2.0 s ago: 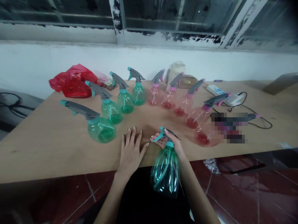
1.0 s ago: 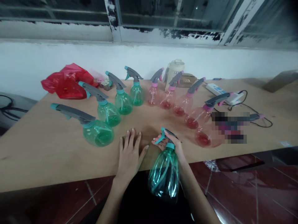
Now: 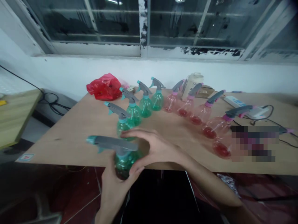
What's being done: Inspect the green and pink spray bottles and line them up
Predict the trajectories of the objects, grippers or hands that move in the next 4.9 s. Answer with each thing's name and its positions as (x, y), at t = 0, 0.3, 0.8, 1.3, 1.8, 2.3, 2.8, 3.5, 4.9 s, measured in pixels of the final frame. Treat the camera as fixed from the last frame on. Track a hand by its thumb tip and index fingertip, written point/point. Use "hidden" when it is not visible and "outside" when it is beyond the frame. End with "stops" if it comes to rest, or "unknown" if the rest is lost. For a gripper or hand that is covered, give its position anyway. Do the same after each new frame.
green spray bottle: (125, 159) (105, 147) (110, 146) (110, 142) stops
green spray bottle: (125, 124) (125, 124) (128, 128) (163, 132) (180, 139) (180, 146) (183, 154) (182, 160) (178, 159)
left hand: (138, 164)/(121, 147) (118, 151)/(100, 139) (120, 152)/(103, 138) (101, 170)/(93, 161) (184, 154)/(171, 136) (180, 144)/(176, 143) (169, 140)/(166, 134) (161, 142)/(155, 131) (161, 144)/(154, 132)
right hand: (131, 168)/(121, 140) (130, 129)/(133, 119) (118, 130)/(122, 119) (161, 132)/(163, 123) (184, 120)/(179, 118) (180, 125)/(172, 120) (179, 125)/(174, 126) (184, 126)/(182, 132) (182, 129)/(177, 130)

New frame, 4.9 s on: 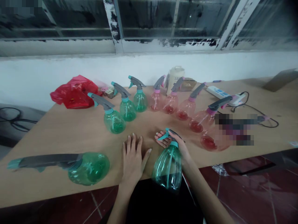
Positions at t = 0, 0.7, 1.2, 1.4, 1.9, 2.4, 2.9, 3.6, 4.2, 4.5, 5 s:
green spray bottle: (169, 164) (171, 166) (169, 163) (171, 166) (167, 165) (167, 164) (169, 169) (151, 150) (132, 146) (120, 143) (105, 139)
right hand: (169, 132)/(164, 133) (171, 135)/(171, 136) (169, 132)/(166, 132) (171, 132)/(169, 134) (170, 131)/(165, 133) (171, 132)/(166, 134) (174, 130)/(167, 134) (141, 136)/(137, 130) (129, 157)/(132, 139) (115, 153)/(119, 136) (96, 150)/(103, 132)

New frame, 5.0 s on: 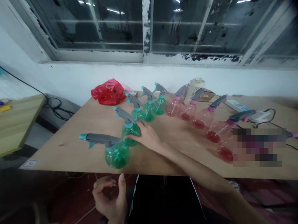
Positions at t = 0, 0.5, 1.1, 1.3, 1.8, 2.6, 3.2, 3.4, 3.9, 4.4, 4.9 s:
green spray bottle: (138, 113) (138, 113) (138, 116) (141, 117) (169, 135) (192, 155) (197, 166) (195, 169) (194, 172) (192, 173) (195, 177)
left hand: (122, 173)/(112, 182) (154, 172)/(153, 176) (152, 170)/(151, 175) (155, 169)/(154, 173) (172, 158)/(156, 140) (197, 171)/(187, 146) (168, 147)/(160, 137) (167, 148)/(159, 138) stops
right hand: (126, 136)/(131, 123) (145, 121)/(149, 122) (135, 115)/(140, 109) (138, 116)/(143, 111) (170, 136)/(171, 127) (203, 132)/(196, 128) (210, 127)/(195, 130) (204, 127)/(194, 134) (206, 130)/(192, 134) (202, 131)/(195, 138) (213, 139)/(193, 137)

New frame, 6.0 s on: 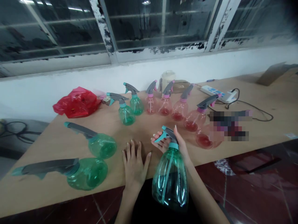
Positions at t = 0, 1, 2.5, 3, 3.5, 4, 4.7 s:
green spray bottle: (171, 173) (168, 177) (133, 135) (116, 126) stops
green spray bottle: (125, 113) (125, 113) (125, 113) (125, 113) (125, 113) (126, 115) (161, 131)
left hand: (148, 154)/(140, 143) (148, 155)/(140, 143) (140, 163)/(127, 150) (142, 169)/(130, 155) (142, 167)/(130, 154) (144, 169)/(130, 154) (143, 155)/(138, 145)
right hand: (174, 126)/(163, 134) (171, 130)/(157, 138) (126, 143)/(131, 128) (108, 131)/(116, 118) (121, 119)/(125, 115) (121, 115)/(126, 108) (159, 134)/(164, 126)

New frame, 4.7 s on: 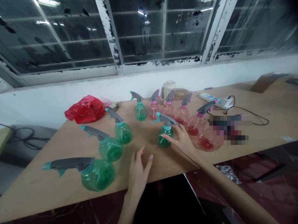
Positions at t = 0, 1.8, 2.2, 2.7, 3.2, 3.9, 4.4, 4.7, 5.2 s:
green spray bottle: (165, 134) hidden (162, 143) (172, 155) (174, 158) (178, 166) (174, 167) (177, 167) (175, 168)
left hand: (149, 156)/(144, 147) (181, 160)/(179, 154) (165, 158)/(147, 140) (174, 175)/(157, 151) (178, 177)/(160, 156) (146, 154)/(141, 149) (148, 155)/(142, 150) stops

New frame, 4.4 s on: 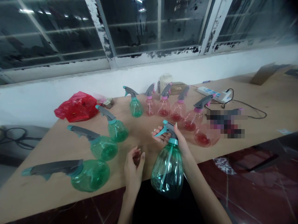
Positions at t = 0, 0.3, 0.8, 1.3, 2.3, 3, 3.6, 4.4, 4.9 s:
green spray bottle: (168, 166) (172, 167) (169, 167) (171, 166) (168, 168) (169, 169) (162, 161) (144, 132) (130, 118)
left hand: (143, 154)/(137, 148) (143, 154)/(138, 148) (144, 154)/(138, 149) (144, 154)/(138, 149) (144, 154)/(138, 149) (144, 154)/(138, 148) (167, 183)/(152, 151) (149, 156)/(137, 142) (142, 159)/(142, 153)
right hand: (175, 123)/(160, 130) (174, 124)/(168, 133) (185, 122)/(160, 127) (181, 121)/(168, 129) (178, 123)/(165, 130) (176, 123)/(168, 132) (157, 133)/(148, 131) (142, 135)/(145, 126) (125, 118)/(129, 111)

